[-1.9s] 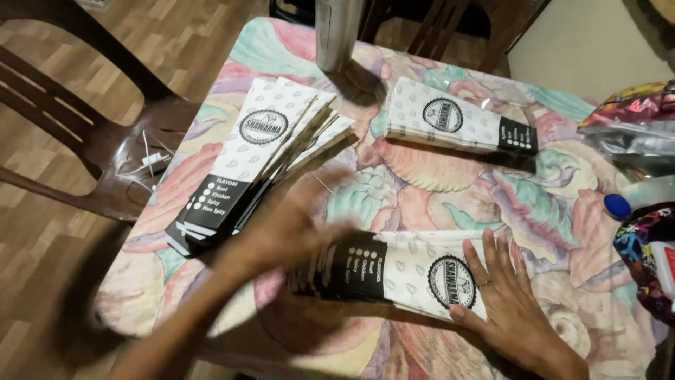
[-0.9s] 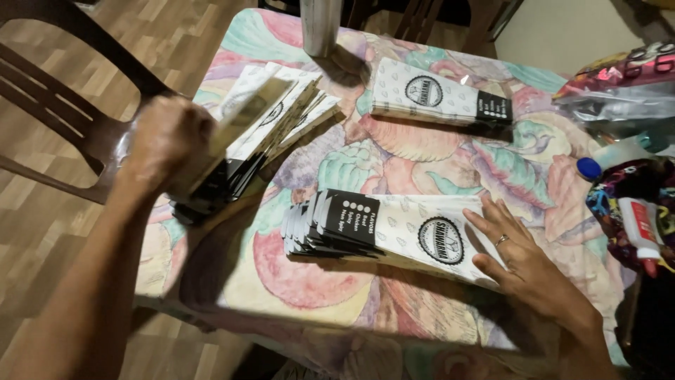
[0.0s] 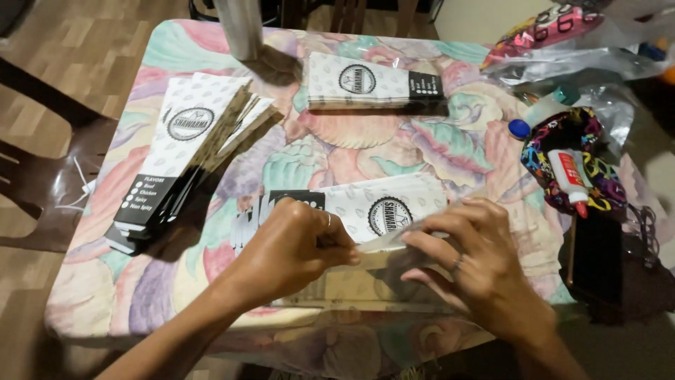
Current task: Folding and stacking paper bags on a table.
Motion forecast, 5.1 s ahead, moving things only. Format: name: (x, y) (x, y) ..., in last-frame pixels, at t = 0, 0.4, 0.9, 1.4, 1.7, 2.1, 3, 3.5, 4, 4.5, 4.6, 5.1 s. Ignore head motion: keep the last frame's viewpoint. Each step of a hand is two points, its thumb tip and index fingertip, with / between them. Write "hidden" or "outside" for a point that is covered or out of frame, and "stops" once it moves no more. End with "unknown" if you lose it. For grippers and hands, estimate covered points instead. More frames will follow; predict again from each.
bunch of shawarma paper bags: (369, 272) (391, 288) (430, 335) (392, 273) (385, 285) (385, 297) (459, 342) (395, 289) (380, 289) (383, 308) (399, 343) (390, 289)
white and black paper bag: hidden (386, 209) (366, 188) (348, 202) (348, 202) (348, 202) hidden hidden hidden hidden hidden hidden
white and black paper bag: hidden hidden hidden hidden hidden hidden (356, 178) (349, 197) stops
white and black paper bag: hidden hidden hidden hidden hidden hidden hidden hidden hidden (384, 239) (367, 214) (369, 204)
left hand: (361, 260)/(356, 254) (335, 169)/(335, 182) (321, 174)/(323, 176) (379, 289)/(360, 297) (355, 269)/(357, 284) (378, 281)/(376, 278) (345, 147)/(334, 155) (394, 301)/(382, 299) (373, 286)/(362, 279) (359, 211)/(357, 226) (355, 153)/(342, 177) (366, 223)/(330, 224)
right hand: (401, 277)/(406, 235) (438, 311)/(444, 315) (494, 337)/(474, 339) (415, 268)/(407, 276) (409, 273)/(397, 259) (424, 273)/(404, 272) (493, 379)/(472, 350) (412, 319)/(426, 283) (403, 283)/(399, 270) (416, 320)/(417, 303) outside/(443, 346) (433, 311)/(434, 301)

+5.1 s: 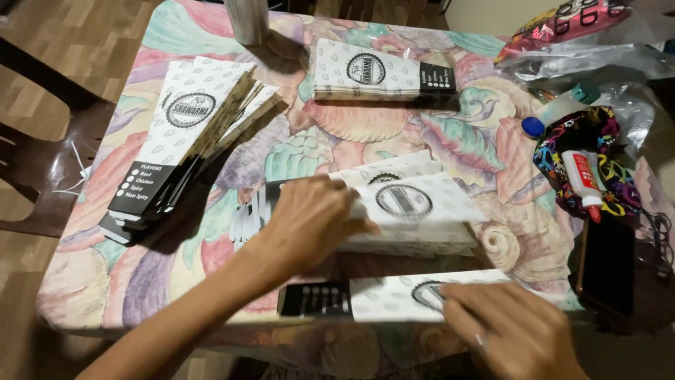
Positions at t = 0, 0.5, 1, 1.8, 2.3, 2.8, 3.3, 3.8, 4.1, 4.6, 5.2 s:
bunch of shawarma paper bags: (401, 298) (392, 291) (382, 311) (443, 339) (408, 285) (387, 286) (388, 302) (421, 308) (471, 327) (403, 284) (393, 298)
white and black paper bag: (380, 206) (369, 229) (369, 229) (369, 229) (369, 229) (369, 229) (369, 229) hidden hidden hidden hidden
white and black paper bag: hidden hidden hidden (377, 189) (354, 194) (354, 194) (354, 194) hidden hidden hidden hidden
white and black paper bag: hidden hidden hidden hidden hidden hidden hidden (376, 199) (361, 189) (357, 200) (357, 200)
left hand: (374, 224)/(336, 223) (372, 268)/(373, 286) (387, 295)/(374, 289) (362, 139)/(340, 164) (403, 311)/(378, 308) (368, 269)/(355, 275) (384, 295)/(374, 280) (368, 150)/(353, 158) (352, 149)/(345, 151) (397, 292)/(360, 294) (387, 297)/(378, 288)
right hand: (444, 322)/(445, 310) (418, 259)/(415, 262) (411, 284)/(410, 267) (496, 367)/(484, 352) (442, 291)/(439, 286) (421, 283)/(410, 271) (414, 279)/(414, 264) (467, 366)/(465, 310) (486, 354)/(469, 320) (411, 340)/(422, 272) (419, 289)/(415, 274)

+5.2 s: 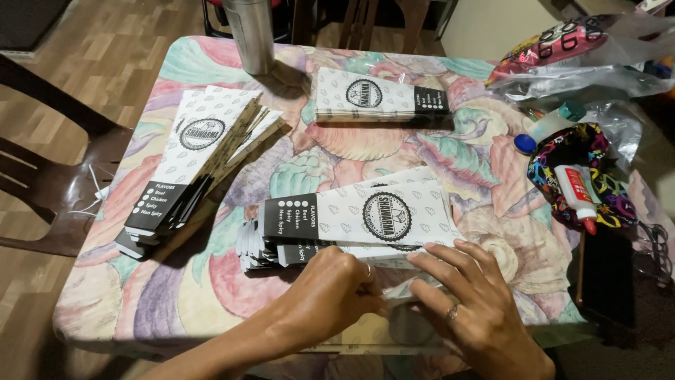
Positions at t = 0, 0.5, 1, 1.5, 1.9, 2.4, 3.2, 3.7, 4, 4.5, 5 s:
bunch of shawarma paper bags: (392, 311) (429, 344) (410, 300) (394, 308) (393, 316) (477, 344) (393, 305) (397, 314) (424, 334) (421, 318) (390, 298)
white and black paper bag: hidden hidden hidden hidden hidden (375, 209) (354, 207) (354, 207) (354, 207) hidden hidden
white and black paper bag: hidden hidden hidden hidden hidden hidden hidden hidden (376, 238) (354, 204) (350, 209)
left hand: (387, 311)/(378, 302) (353, 161)/(342, 168) (399, 272)/(371, 262) (376, 298)/(374, 293) (399, 297)/(378, 304) (351, 169)/(337, 181) (374, 287)/(373, 301) (390, 302)/(378, 304) (358, 194)/(361, 207) (366, 219)/(329, 227) (363, 283)/(361, 299)
right hand: (416, 301)/(413, 287) outside/(460, 345) (445, 316)/(441, 300) (414, 300)/(417, 289) (426, 300)/(427, 299) (516, 348)/(530, 342) (422, 288)/(408, 272) (420, 299)/(420, 290) (446, 342)/(437, 319) (485, 335)/(455, 317) (416, 281)/(406, 271)

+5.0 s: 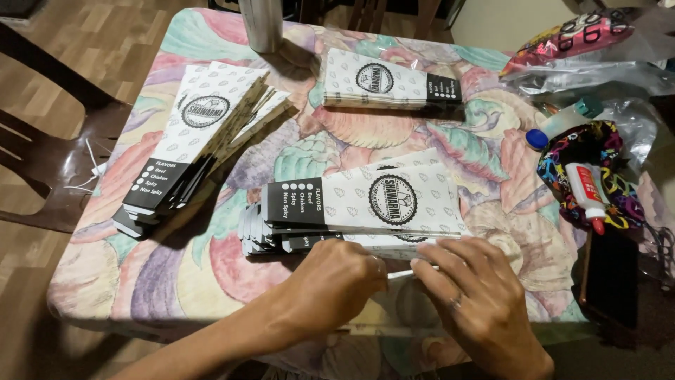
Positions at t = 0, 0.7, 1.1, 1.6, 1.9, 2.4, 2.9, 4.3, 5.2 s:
bunch of shawarma paper bags: (399, 293) (408, 315) (449, 319) (430, 293) (421, 294) (392, 286) (411, 307) (391, 289) (406, 285)
white and black paper bag: hidden (391, 240) (370, 194) (364, 196) (364, 196) (364, 196) (364, 196) hidden hidden
white and black paper bag: hidden hidden hidden hidden hidden hidden (402, 232) (369, 197) hidden
left hand: (370, 276)/(367, 293) (372, 201)/(373, 213) (357, 165)/(350, 176) (404, 303)/(376, 308) (383, 300)/(377, 306) (378, 266)/(377, 267) (369, 204)/(370, 218) (366, 266)/(365, 283) (371, 162)/(354, 164)
right hand: (428, 278)/(418, 267) (439, 333)/(445, 315) (496, 328)/(472, 333) (451, 312)/(448, 296) (461, 308)/(450, 291) (415, 274)/(412, 252) (455, 339)/(450, 325) (425, 270)/(411, 260) unknown

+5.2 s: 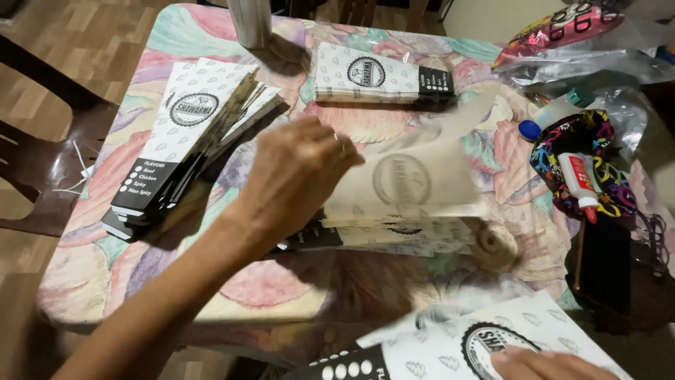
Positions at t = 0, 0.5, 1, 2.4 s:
bunch of shawarma paper bags: (401, 283) (410, 280) (393, 288) (393, 172)
white and black paper bag: (382, 182) (360, 194) (360, 194) hidden
left hand: (362, 159)/(345, 162) (395, 294)/(364, 295) (374, 284)/(364, 276) (326, 259)/(320, 241)

